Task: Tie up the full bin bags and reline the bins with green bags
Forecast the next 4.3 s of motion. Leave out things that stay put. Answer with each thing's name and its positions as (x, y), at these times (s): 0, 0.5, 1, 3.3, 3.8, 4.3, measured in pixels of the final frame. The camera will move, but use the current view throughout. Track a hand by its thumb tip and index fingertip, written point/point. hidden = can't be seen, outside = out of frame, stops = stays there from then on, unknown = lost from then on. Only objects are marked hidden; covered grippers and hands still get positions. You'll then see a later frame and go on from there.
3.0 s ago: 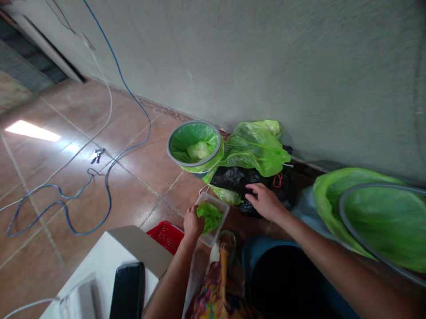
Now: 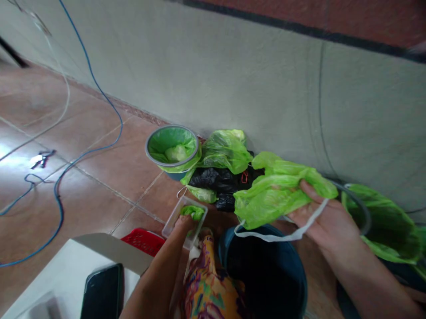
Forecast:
green drawstring bin bag: (280, 193) outside outside hidden outside outside
left hand: (199, 213)/(196, 210) outside/(393, 216) outside/(402, 318) unknown
right hand: (297, 183)/(287, 175) (370, 265)/(352, 228) outside unknown

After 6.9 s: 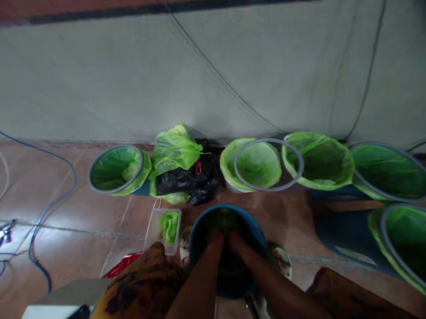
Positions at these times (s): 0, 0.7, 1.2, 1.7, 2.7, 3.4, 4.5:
green drawstring bin bag: hidden (223, 242) (222, 259) (228, 250) (225, 251) (225, 249) (225, 246)

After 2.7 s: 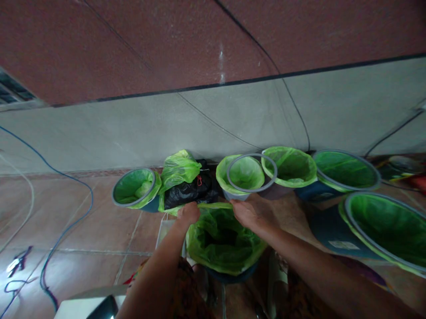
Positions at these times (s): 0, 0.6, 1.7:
right hand: (238, 208)/(233, 209) (239, 206)/(232, 205) (229, 210)/(229, 211)

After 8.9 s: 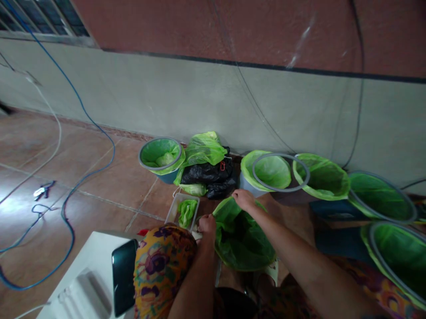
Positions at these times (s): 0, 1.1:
left hand: (212, 217)/(214, 220) (228, 204)/(228, 202)
right hand: (234, 194)/(233, 198) (246, 204)/(246, 205)

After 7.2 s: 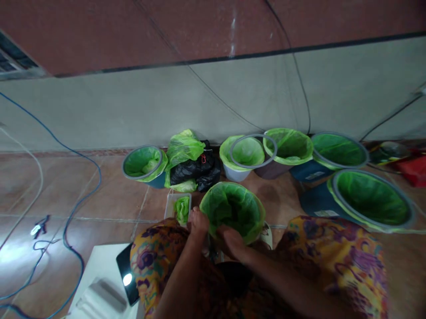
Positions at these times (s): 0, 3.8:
left hand: (204, 215)/(200, 212) (201, 205)/(202, 203)

